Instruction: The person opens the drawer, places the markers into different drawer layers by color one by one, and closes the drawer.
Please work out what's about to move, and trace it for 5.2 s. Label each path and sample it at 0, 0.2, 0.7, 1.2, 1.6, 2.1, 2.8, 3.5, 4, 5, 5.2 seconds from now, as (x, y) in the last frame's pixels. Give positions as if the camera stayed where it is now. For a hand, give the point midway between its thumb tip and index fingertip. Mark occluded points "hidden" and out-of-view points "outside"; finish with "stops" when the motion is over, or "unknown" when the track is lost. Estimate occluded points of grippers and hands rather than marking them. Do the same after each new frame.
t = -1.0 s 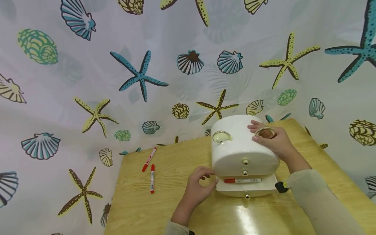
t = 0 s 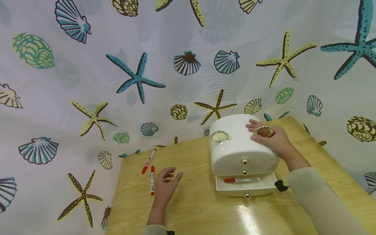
white marker with red cap: (153, 181) (153, 181) (153, 181) (153, 179) (154, 179) (154, 180) (160, 177) (164, 164) (170, 163) (179, 160) (182, 159)
left hand: (181, 168) (173, 170) (161, 172) (158, 176) (156, 180) (159, 181) (163, 177) (168, 168) (174, 167) (183, 164) (185, 164)

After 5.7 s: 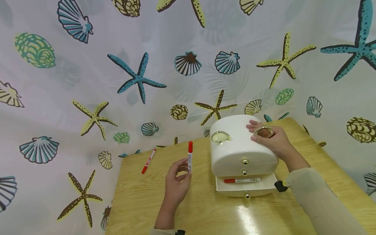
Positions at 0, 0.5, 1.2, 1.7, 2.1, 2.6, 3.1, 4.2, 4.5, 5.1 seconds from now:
white marker with red cap: (190, 158) (196, 158) (207, 164) (217, 168) (224, 170) (231, 174) (235, 177) (247, 189) stops
left hand: (191, 164) (197, 164) (206, 169) (214, 173) (220, 174) (225, 178) (228, 181) (220, 179) (215, 178) (205, 176)

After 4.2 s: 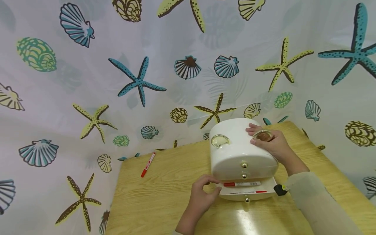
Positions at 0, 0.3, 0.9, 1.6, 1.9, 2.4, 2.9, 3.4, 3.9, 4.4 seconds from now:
left hand: (220, 182) (214, 181) (205, 179) (197, 178) (194, 178) (189, 177) (183, 177) (177, 176) (167, 172) (158, 170)

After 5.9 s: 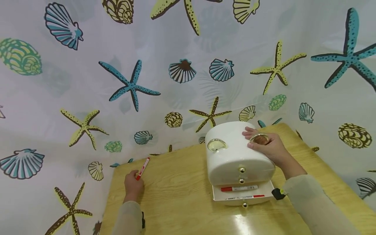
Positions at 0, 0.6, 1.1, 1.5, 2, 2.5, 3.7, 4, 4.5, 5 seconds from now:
white marker with red cap and red print: (142, 169) (143, 169) (144, 170) (152, 167) (161, 171) (182, 175) (224, 186) (227, 184) (242, 190) (238, 190)
left hand: (143, 172) (144, 173) (146, 174) (153, 170) (163, 175) (181, 180) (215, 189) (218, 187) (227, 191) (231, 193)

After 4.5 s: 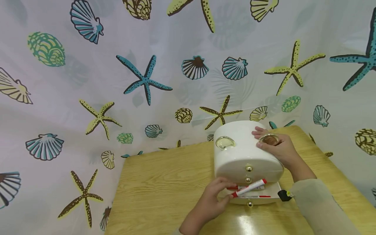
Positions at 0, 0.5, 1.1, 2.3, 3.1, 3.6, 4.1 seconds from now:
white marker with red cap and red print: (248, 189) (244, 189) (240, 189) (238, 190) stops
left hand: (233, 188) (236, 191) (242, 200) (252, 219) (254, 215) (252, 207) (253, 204)

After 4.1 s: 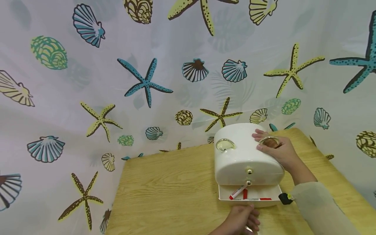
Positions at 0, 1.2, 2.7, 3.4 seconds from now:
white drawer with gold knob: (250, 197) (249, 194) (248, 188) (247, 188)
left hand: (254, 205) (254, 201) (251, 190) (250, 193)

